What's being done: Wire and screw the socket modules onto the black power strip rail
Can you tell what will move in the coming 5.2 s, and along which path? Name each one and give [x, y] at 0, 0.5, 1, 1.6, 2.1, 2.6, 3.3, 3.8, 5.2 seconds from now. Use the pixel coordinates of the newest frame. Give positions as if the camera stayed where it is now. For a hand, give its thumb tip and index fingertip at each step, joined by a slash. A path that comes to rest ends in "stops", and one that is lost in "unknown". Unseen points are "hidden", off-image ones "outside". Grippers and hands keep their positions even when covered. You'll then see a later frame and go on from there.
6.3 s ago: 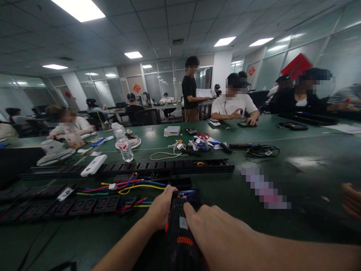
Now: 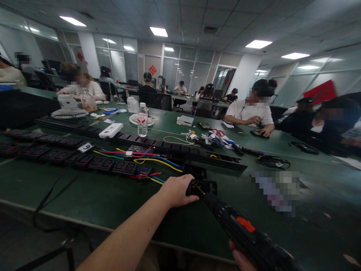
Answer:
black and orange electric screwdriver: hidden [236, 239] [212, 231] [222, 226] [222, 226] [225, 226] [220, 229] stops
left hand: [197, 198]/[193, 183] [196, 196]/[193, 182] [189, 191]/[193, 181] stops

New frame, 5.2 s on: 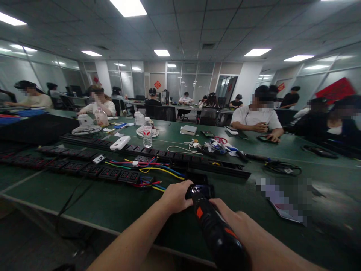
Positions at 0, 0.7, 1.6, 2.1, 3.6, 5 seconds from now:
black and orange electric screwdriver: [214, 229] [212, 231] [211, 232] [212, 234] [209, 235] [211, 237]

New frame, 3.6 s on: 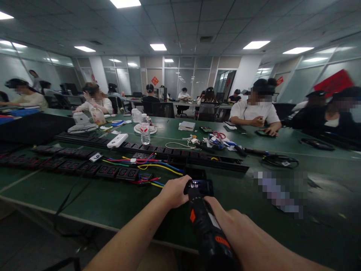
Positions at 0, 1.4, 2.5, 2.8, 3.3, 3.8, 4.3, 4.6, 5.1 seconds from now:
black and orange electric screwdriver: [207, 229] [209, 230] [228, 235] [227, 235] [224, 232] [220, 232] [218, 228] stops
right hand: [217, 265]/[203, 211] [219, 266]/[204, 210] outside/[216, 210] [229, 268]/[211, 210] [227, 266]/[211, 209] [225, 264]/[209, 209] [223, 252]/[207, 207] [218, 256]/[206, 211] [222, 252]/[207, 213]

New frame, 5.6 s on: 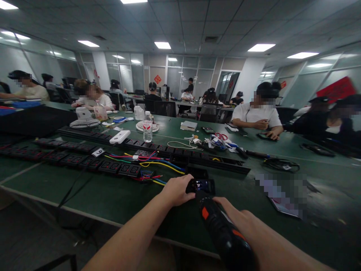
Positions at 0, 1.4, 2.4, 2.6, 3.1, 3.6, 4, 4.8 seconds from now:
black and orange electric screwdriver: [220, 228] [221, 230] [220, 232] [220, 231] [220, 232] [218, 232] [218, 232] [217, 237]
right hand: [225, 249]/[210, 211] [230, 253]/[210, 212] [230, 251]/[209, 214] [229, 249]/[208, 212] [231, 252]/[212, 218] [230, 256]/[212, 218] [231, 255]/[210, 216] [235, 263]/[214, 221]

